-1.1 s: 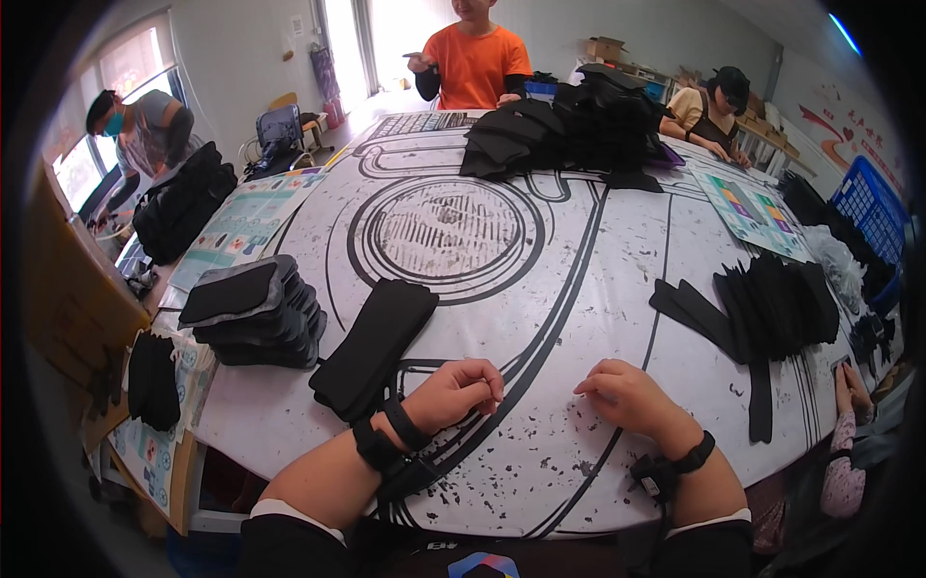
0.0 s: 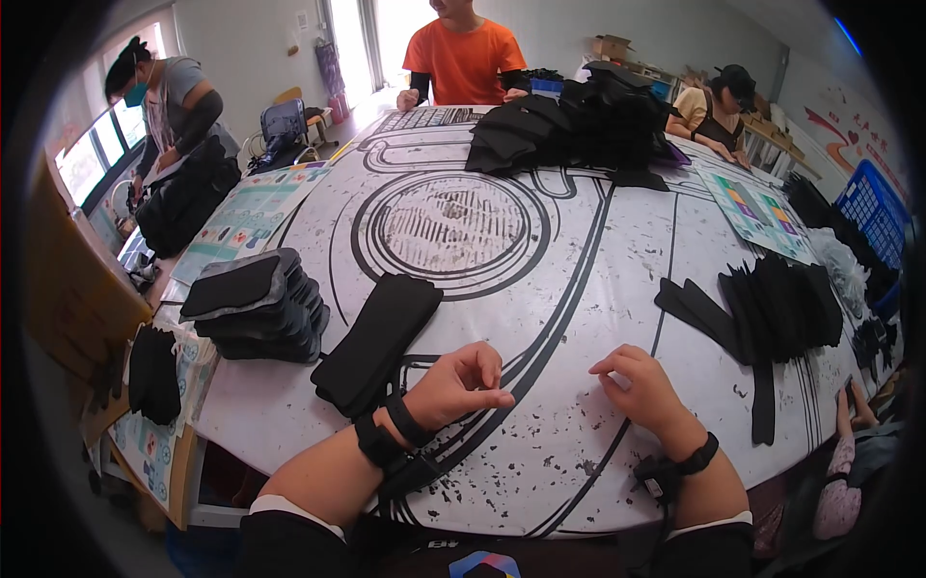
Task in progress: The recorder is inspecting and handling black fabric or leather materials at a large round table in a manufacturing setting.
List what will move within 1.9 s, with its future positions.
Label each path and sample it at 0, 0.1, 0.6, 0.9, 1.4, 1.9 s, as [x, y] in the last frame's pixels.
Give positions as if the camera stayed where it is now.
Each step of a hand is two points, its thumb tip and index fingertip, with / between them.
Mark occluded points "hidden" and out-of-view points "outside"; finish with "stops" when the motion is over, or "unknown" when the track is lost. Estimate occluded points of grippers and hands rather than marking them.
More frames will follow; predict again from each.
left hand: [504, 394]/[491, 394] [501, 382]/[489, 393] [428, 310]/[458, 295] [514, 412]/[519, 405] [512, 394]/[497, 399] [498, 385]/[499, 389]
right hand: [606, 380]/[598, 373] [603, 383]/[595, 377] [648, 327]/[642, 301] [588, 399]/[581, 375] stops

